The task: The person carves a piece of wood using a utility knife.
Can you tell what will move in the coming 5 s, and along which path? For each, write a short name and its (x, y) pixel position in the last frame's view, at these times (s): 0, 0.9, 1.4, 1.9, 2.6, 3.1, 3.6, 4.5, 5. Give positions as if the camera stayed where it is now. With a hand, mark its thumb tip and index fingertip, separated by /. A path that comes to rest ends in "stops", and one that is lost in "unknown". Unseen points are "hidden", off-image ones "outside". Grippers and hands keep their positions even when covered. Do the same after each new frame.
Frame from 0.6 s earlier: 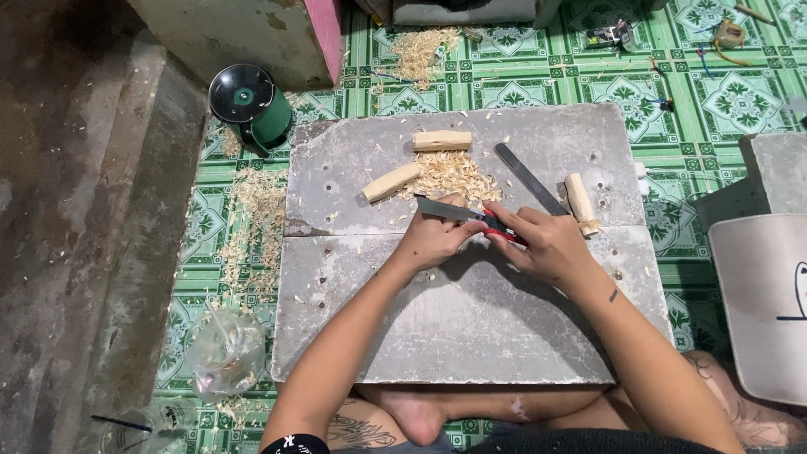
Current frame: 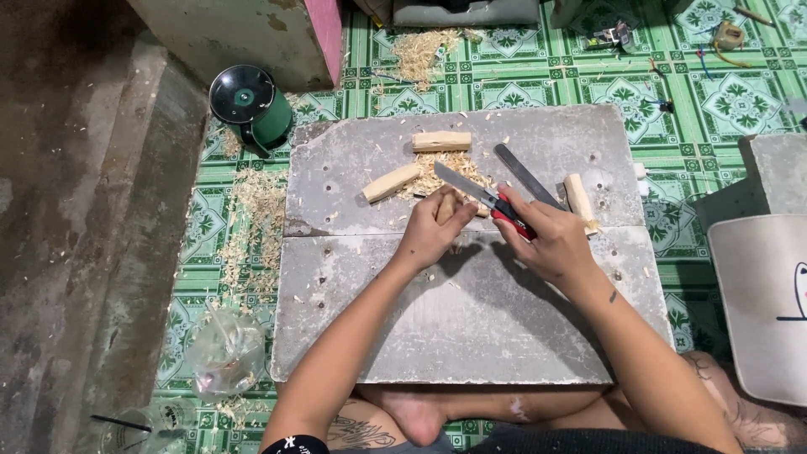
red and black utility knife: (487, 198) (477, 215) (480, 210) (482, 202) (479, 216) (483, 203) (489, 198) (487, 199) (499, 182)
small carved wood piece: (446, 209) (449, 221) (446, 216) (449, 211) (454, 224) (450, 213) (452, 211) (454, 209) (451, 203)
left hand: (475, 205)/(457, 218) (488, 223)/(461, 228) (490, 215)/(455, 224) (481, 214)/(452, 230) (486, 225)/(474, 227) (483, 217)/(456, 233) (481, 218)/(463, 221) (481, 204)/(458, 224) (460, 202)/(465, 209)
right hand: (500, 221)/(498, 192) (493, 235)/(489, 208) (492, 230)/(491, 203) (495, 227)/(492, 199) (499, 233)/(492, 206) (497, 228)/(494, 201) (502, 223)/(499, 194) (501, 225)/(499, 197) (512, 207)/(515, 180)

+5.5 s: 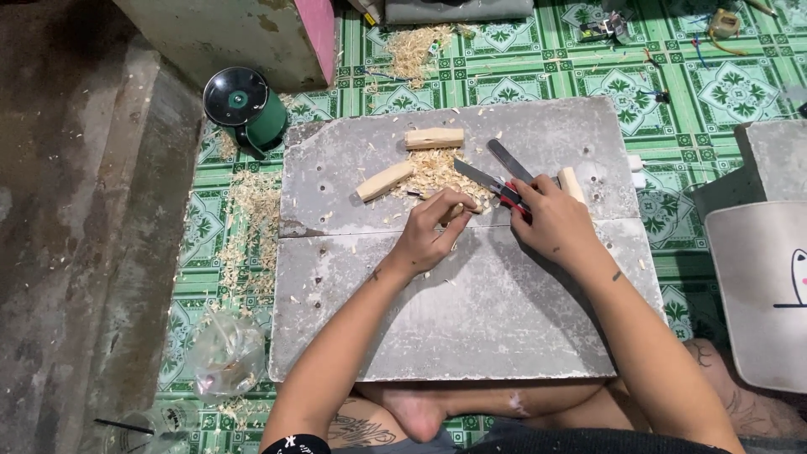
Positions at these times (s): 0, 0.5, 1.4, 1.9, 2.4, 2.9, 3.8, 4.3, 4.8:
red and black utility knife: (496, 187) (494, 175) (471, 209) (470, 213) (465, 218) (474, 203) (481, 197) (467, 214) (476, 203)
small carved wood piece: (450, 213) (450, 209) (442, 216) (437, 219) (441, 224) (434, 210) (432, 202) (443, 220) (445, 213)
left hand: (471, 212)/(478, 206) (467, 210)/(472, 207) (479, 221)/(446, 236) (476, 229)/(449, 230) (487, 222)/(447, 234) (469, 216)/(438, 226) (465, 205)/(431, 219) (482, 219)/(445, 229) (480, 220)/(434, 223)
right hand: (513, 214)/(512, 182) (508, 204)/(511, 171) (487, 228)/(482, 201) (487, 228)/(481, 200) (485, 232)/(475, 204) (493, 219)/(486, 191) (499, 217)/(494, 188) (486, 228)/(479, 200) (494, 223)/(491, 189)

